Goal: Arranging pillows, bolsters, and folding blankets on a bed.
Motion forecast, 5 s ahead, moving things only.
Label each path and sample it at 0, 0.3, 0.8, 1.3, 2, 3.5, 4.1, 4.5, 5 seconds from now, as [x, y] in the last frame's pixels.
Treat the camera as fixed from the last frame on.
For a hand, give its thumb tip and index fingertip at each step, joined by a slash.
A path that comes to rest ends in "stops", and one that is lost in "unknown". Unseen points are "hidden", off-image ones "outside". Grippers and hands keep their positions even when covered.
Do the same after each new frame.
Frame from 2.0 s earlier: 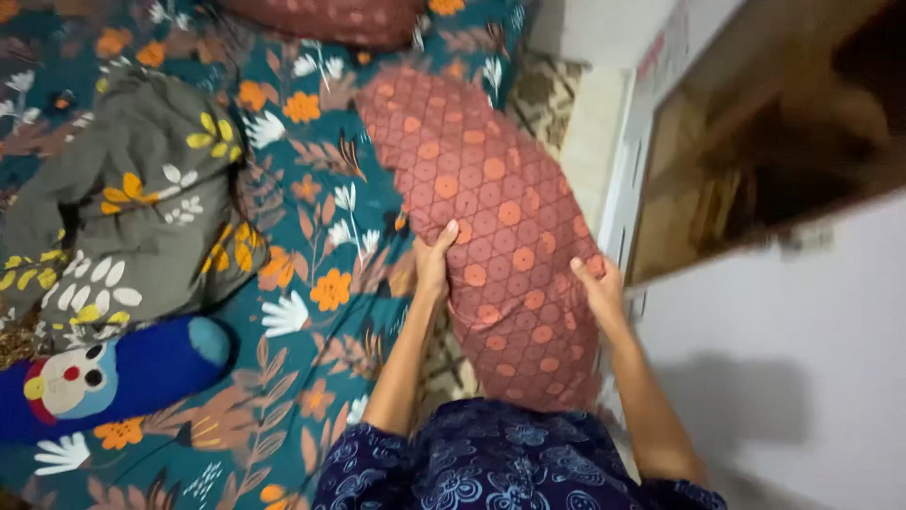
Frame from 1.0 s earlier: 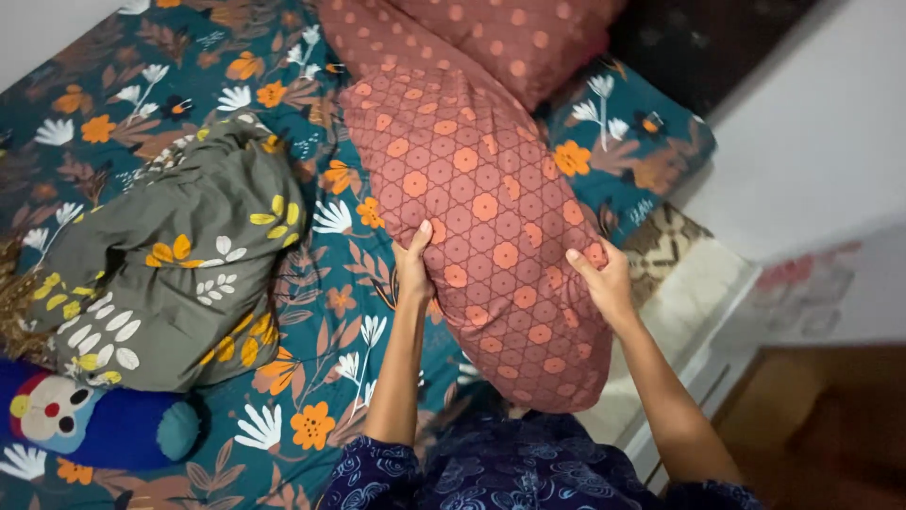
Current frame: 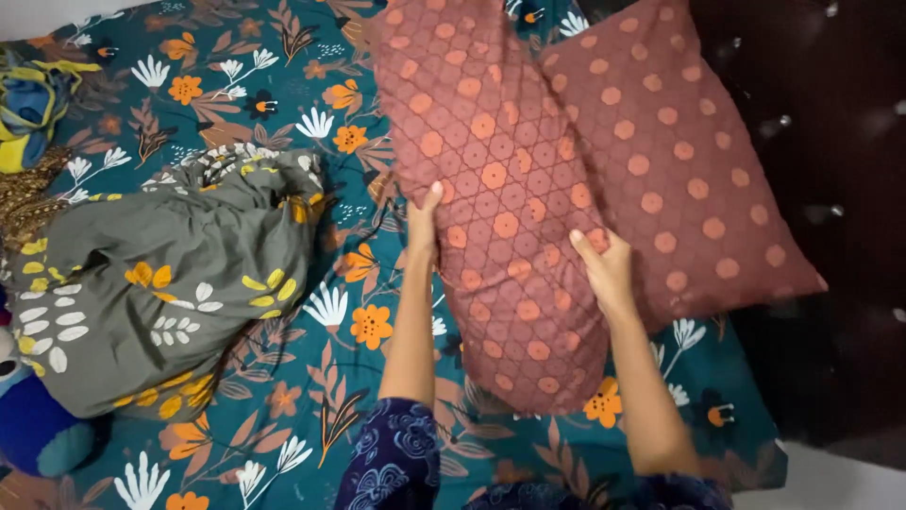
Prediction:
pink patterned bolster: [498, 205] [506, 218] [502, 214] [500, 275] [471, 343] hidden hidden hidden hidden
left hand: [438, 188]/[426, 169] [478, 226]/[448, 207] [487, 251]/[456, 225] [431, 331]/[401, 307] [274, 495]/[243, 477] outside outside outside outside
right hand: [574, 234]/[575, 230] [556, 232]/[572, 240] [559, 250]/[571, 225] [460, 338]/[458, 311] [313, 496]/[302, 469] outside outside outside outside

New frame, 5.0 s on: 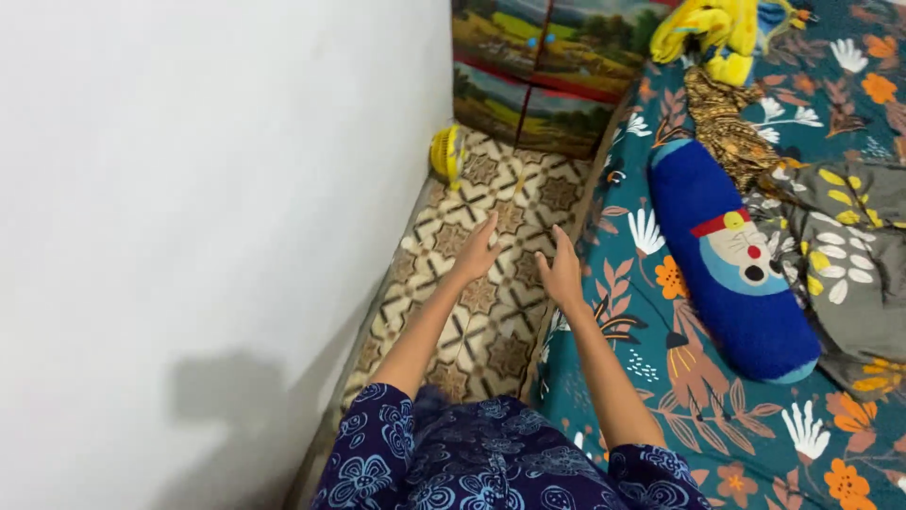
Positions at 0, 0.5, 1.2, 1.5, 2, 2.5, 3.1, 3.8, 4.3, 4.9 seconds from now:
yellow cartoon blanket: [722, 31] [722, 31] [722, 31] [722, 31] [713, 12] [718, 7] outside outside stops
left hand: [502, 241]/[497, 207] [549, 159]/[556, 131] [637, 89]/[653, 62] [671, 73]/[689, 44] [716, 18]/outside [712, 22]/outside [866, 3]/outside [789, 135]/[826, 137] [698, 139]/[739, 118] [746, 127]/[745, 134]
right hand: [538, 252]/[556, 224] [582, 167]/[610, 148] [664, 88]/[694, 75] [702, 59]/[729, 53] [730, 27]/[760, 11] [715, 21]/outside [816, 25]/[870, 32] [811, 136]/[852, 138] [721, 147]/[767, 143] [719, 139]/[776, 139]

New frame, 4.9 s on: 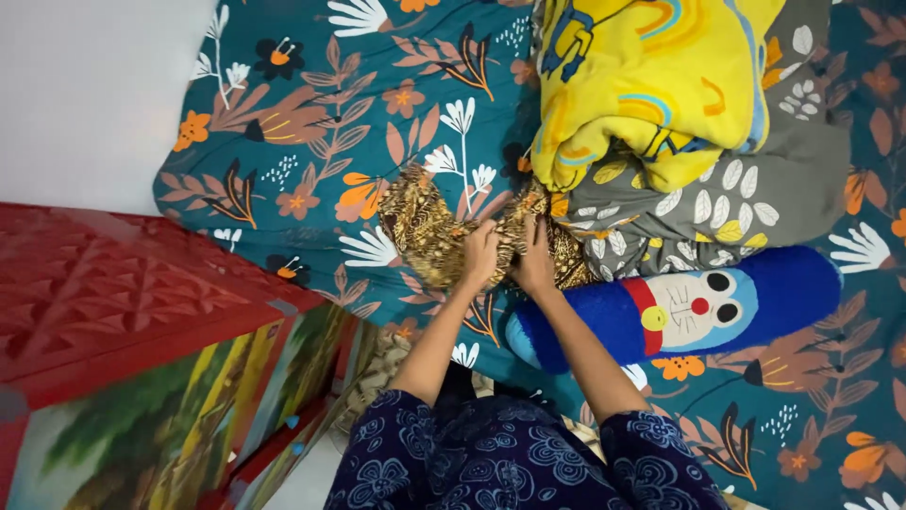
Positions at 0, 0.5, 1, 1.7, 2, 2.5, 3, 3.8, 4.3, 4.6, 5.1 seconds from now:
brown batik cloth: [481, 238] [493, 236] [510, 241] [599, 194] [569, 184] [531, 204] [547, 212] [615, 161] [555, 218] [528, 225] [583, 162]
left hand: [494, 229]/[496, 223] [498, 224]/[490, 217] [495, 186]/[511, 196] [569, 123]/[601, 64] [544, 137]/[576, 74] [516, 179]/[543, 125] [491, 159]/[521, 120] [540, 124]/[540, 100] [560, 173]/[549, 150] [536, 193]/[538, 171] [511, 167]/[509, 134]
right hand: [507, 267]/[530, 211] [547, 224]/[541, 204] [558, 225]/[540, 213] [577, 248]/[605, 202] [552, 211]/[646, 127] [568, 188]/[564, 166] [608, 175]/[609, 143] [734, 132]/[773, 115] [557, 216]/[652, 160] [551, 216]/[599, 167] [639, 146]/[682, 101]

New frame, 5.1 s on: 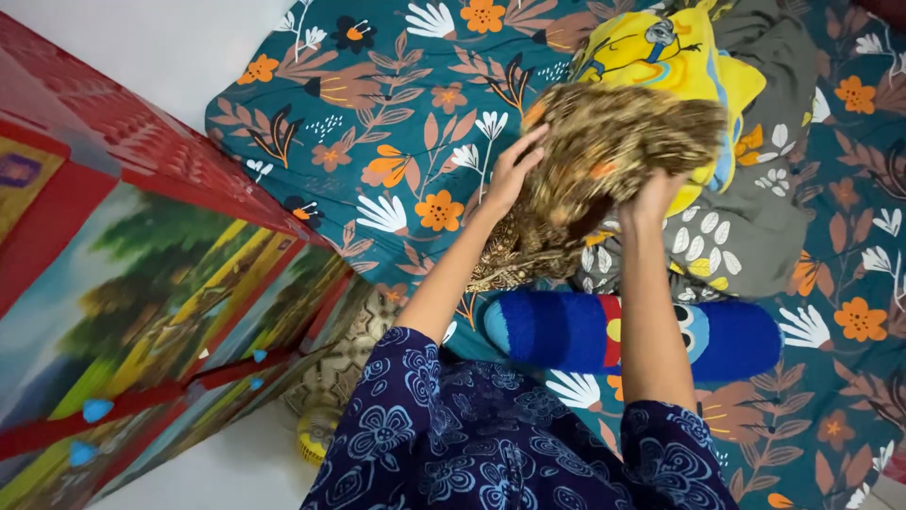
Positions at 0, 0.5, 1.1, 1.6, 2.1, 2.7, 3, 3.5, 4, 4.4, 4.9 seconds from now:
brown batik cloth: [602, 159] [582, 182] stops
teal floral bedsheet: [488, 135] [488, 135] [420, 153] [397, 162] [401, 157] [396, 150] [403, 154] [400, 150] [394, 130] [404, 123] [399, 118]
left hand: [542, 148]/[546, 124] [481, 172]/[476, 151] [394, 239]/[387, 218] [381, 253]/[381, 239] [378, 257]/[380, 255] [385, 262]/[394, 251] [401, 253]/[400, 253] [393, 239]/[383, 235] [384, 212]/[371, 190] [399, 192]/[387, 179] [397, 189]/[399, 176]
right hand: [649, 163]/[690, 137] [574, 178]/[638, 178] [406, 256]/[409, 234] [394, 257]/[398, 248] [387, 267]/[393, 258] [400, 280]/[400, 263] [406, 285]/[407, 277] [393, 265]/[402, 262] [413, 211]/[412, 192] [396, 167]/[412, 177] [395, 158]/[413, 165]

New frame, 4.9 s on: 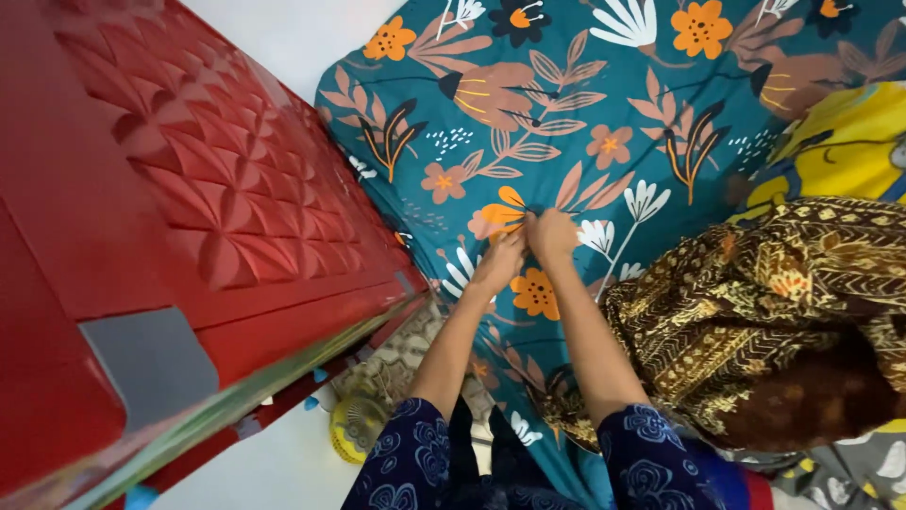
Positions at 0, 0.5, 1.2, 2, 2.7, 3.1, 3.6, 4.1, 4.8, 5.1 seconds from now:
teal floral bedsheet: [552, 170] [561, 175] [601, 166] [593, 134] [594, 123] [584, 116] [568, 110] [563, 88] [571, 97] [589, 119]
left hand: [522, 255]/[528, 239] [521, 260]/[522, 252] [517, 176]/[493, 170] [507, 148]/[500, 151] [488, 74]/[481, 78] [443, 67]/[445, 69] [433, 71]/[429, 70] [427, 42]/[411, 27] [444, 69]/[429, 54] [542, 152]/[530, 118]
right hand: [529, 213]/[547, 224] [534, 231]/[544, 237] [547, 187]/[559, 204] [523, 154]/[528, 152] [522, 102]/[537, 96] [456, 75]/[460, 79] [469, 74]/[467, 68] [456, 59]/[459, 37] [500, 90]/[500, 56] [546, 154]/[567, 117]

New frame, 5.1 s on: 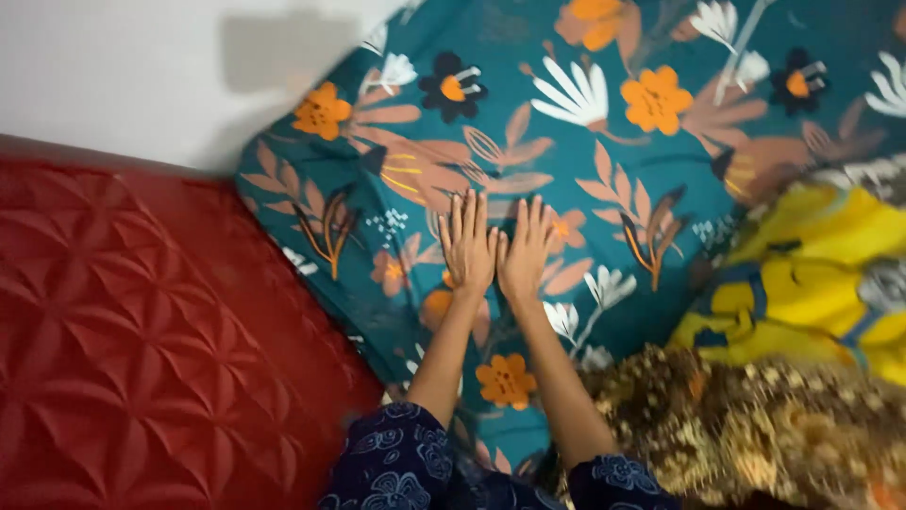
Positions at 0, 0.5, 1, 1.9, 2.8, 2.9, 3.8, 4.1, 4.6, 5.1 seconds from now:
teal floral bedsheet: [545, 198] [525, 264] [483, 334] [507, 411] [495, 400] [495, 401] [477, 356] [495, 379] [544, 474] [544, 474]
left hand: [495, 228]/[481, 194] [444, 295]/[426, 265] [464, 406]/[465, 377] [464, 412]/[454, 398] [429, 391]/[436, 379] [431, 383]/[448, 378] [412, 375]/[421, 359] [449, 404]/[462, 389] outside outside
right hand: [501, 234]/[522, 198] [461, 373]/[465, 335] [462, 414]/[479, 384] outside outside/[480, 509] outside/[479, 509] [436, 441]/[440, 430] [473, 480]/[486, 465] outside outside

